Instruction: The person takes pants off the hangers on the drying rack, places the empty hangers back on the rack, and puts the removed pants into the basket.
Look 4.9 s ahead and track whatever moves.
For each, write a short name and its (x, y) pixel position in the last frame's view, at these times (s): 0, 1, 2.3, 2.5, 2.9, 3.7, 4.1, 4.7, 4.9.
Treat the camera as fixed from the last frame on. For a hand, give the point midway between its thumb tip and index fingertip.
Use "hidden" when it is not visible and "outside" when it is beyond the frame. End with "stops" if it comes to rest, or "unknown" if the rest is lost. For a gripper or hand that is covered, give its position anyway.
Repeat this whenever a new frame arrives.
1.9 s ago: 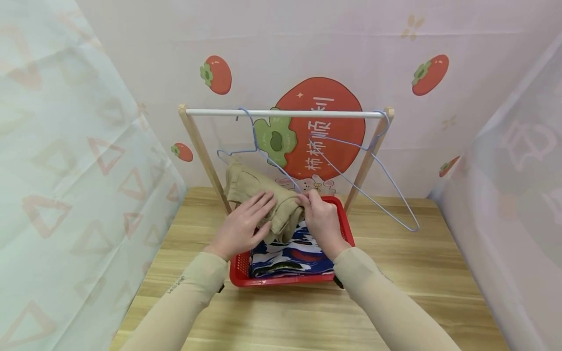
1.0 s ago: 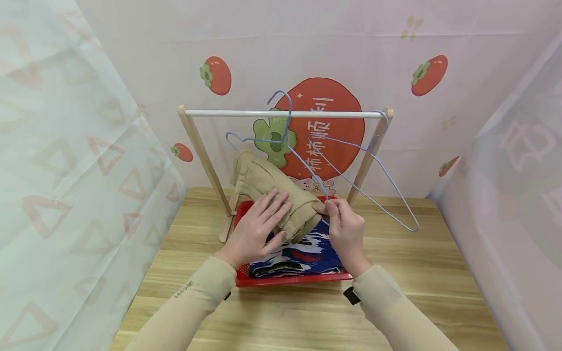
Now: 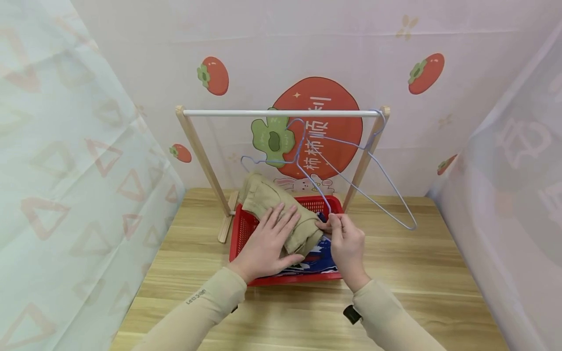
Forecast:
blue wire hanger: (293, 176) (302, 170) (291, 179) (294, 184) (306, 187) (332, 181) (339, 173) (347, 164) (353, 165)
left hand: (298, 235) (286, 224) (275, 204) (265, 198) (255, 191) (249, 189) (249, 189) unknown
right hand: (324, 220) (327, 216) (328, 219) (333, 222) (344, 225) (370, 219) (379, 215) (386, 206) (389, 207)

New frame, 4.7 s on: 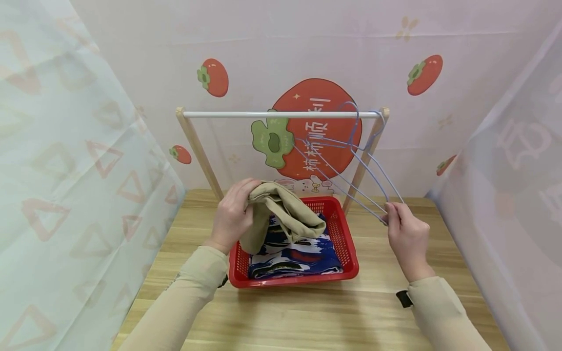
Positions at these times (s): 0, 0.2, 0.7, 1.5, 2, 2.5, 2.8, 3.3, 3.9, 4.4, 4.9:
khaki pants: (280, 212) (280, 212) (281, 210) (284, 207) (286, 199) (292, 174) (289, 174) (283, 172) (286, 188) (291, 206) (291, 217)
right hand: (386, 207) (388, 207) (383, 205) (310, 204) (318, 185) (322, 166) (322, 167) (313, 171) (306, 192) (313, 215) (312, 235)

